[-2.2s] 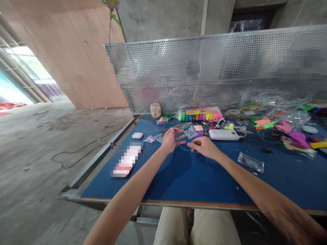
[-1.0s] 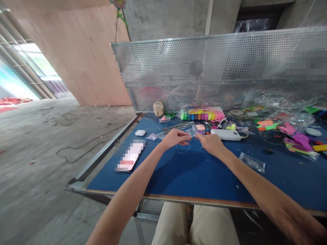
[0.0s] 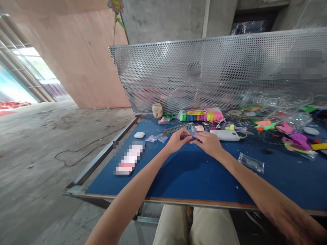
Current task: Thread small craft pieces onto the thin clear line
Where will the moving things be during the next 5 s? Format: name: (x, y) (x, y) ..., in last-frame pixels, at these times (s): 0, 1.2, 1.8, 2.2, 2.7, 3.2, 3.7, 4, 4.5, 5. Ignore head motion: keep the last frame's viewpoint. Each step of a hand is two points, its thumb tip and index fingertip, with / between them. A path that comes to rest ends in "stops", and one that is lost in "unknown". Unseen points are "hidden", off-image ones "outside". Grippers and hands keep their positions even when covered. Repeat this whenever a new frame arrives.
thin clear line: (191, 140) (192, 137) (192, 137) (192, 137) (193, 137) (192, 137) (194, 137) (188, 143) (185, 147) (186, 144)
left hand: (192, 138)/(190, 137) (192, 135)/(192, 131) (191, 136)/(193, 132) (192, 137)/(192, 131) (191, 137)/(192, 131) (190, 137)/(190, 128) (194, 138)/(194, 135) (188, 135)/(192, 130) (190, 139)/(193, 139) (188, 134)/(190, 136)
right hand: (192, 142)/(193, 139) (193, 140)/(194, 130) (194, 138)/(195, 137) (193, 138)/(195, 136) (194, 137)/(196, 141) (193, 138)/(193, 137) (195, 135)/(194, 137) (195, 137)/(194, 140) (194, 140)/(194, 140) (194, 140)/(192, 137)

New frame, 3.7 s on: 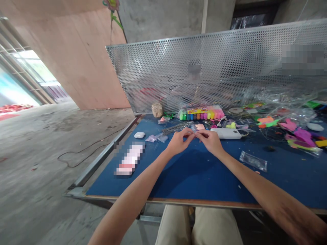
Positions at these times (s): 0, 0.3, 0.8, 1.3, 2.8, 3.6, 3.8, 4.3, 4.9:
thin clear line: (194, 136) (188, 142) (186, 147) (187, 143) (183, 144) (188, 145) (189, 147) (183, 143) (184, 140)
left hand: (194, 137)/(194, 134) (188, 134)/(192, 129) (190, 138)/(193, 138) (188, 133)/(190, 135) (186, 132)/(187, 132) (188, 138)/(191, 136) (188, 139)/(192, 136) (189, 136)/(192, 135) (191, 136)/(193, 137)

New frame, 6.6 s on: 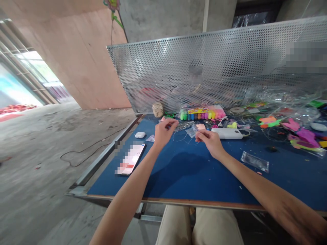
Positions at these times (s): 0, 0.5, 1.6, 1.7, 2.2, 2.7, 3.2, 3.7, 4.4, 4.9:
thin clear line: (184, 135) (191, 137) (195, 140) (195, 140) (196, 142) (197, 142) (198, 141) (196, 138) (194, 140) (192, 141)
left hand: (183, 128)/(184, 128) (190, 135)/(192, 132) (190, 136)/(193, 136) (190, 136)/(193, 136) (190, 136)/(194, 136) (192, 140)/(197, 139) (194, 142)/(198, 136) (190, 135)/(195, 134) (191, 137)/(195, 137) (191, 138)/(194, 138)
right hand: (197, 134)/(195, 135) (197, 134)/(196, 134) (196, 136)/(195, 137) (196, 136)/(195, 137) (198, 134)/(196, 137) (198, 139)/(197, 144) (200, 136)/(201, 141) (197, 136)/(196, 140) (197, 138)/(199, 145) (195, 139)/(198, 146)

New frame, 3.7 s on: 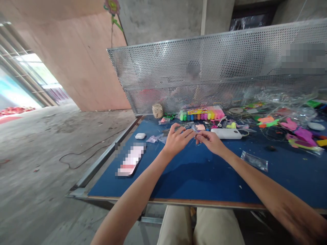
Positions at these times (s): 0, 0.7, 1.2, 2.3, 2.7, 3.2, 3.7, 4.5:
right hand: (197, 136)/(196, 141) (197, 138)/(198, 145) (195, 140)/(197, 147) (196, 137)/(195, 134) (195, 137)/(196, 135) (194, 138)/(194, 137) (199, 131)/(196, 137) (197, 137)/(196, 142)

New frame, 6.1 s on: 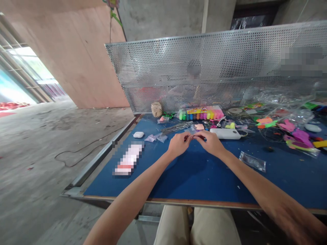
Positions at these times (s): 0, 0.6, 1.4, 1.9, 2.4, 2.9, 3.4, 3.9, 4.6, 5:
left hand: (192, 136)/(192, 139) (190, 133)/(191, 127) (191, 138)/(191, 139) (190, 138)/(190, 139) (190, 138)/(190, 139) (196, 150)/(196, 136) (195, 150)/(194, 141) (195, 148)/(191, 144) (197, 147)/(195, 144) (196, 144)/(195, 142)

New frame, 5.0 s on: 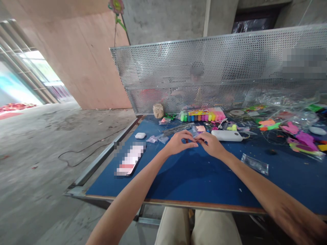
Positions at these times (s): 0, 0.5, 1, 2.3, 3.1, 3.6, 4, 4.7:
thin clear line: (196, 141) (196, 142) (194, 141) (186, 146) (184, 148) (183, 145) (186, 143) (183, 143)
left hand: (198, 146)/(197, 144) (197, 143)/(196, 142) (193, 139)/(196, 138) (195, 140)/(194, 137) (190, 139)/(193, 140) (190, 138)/(191, 138) (190, 136)/(189, 138) (192, 143)/(195, 140)

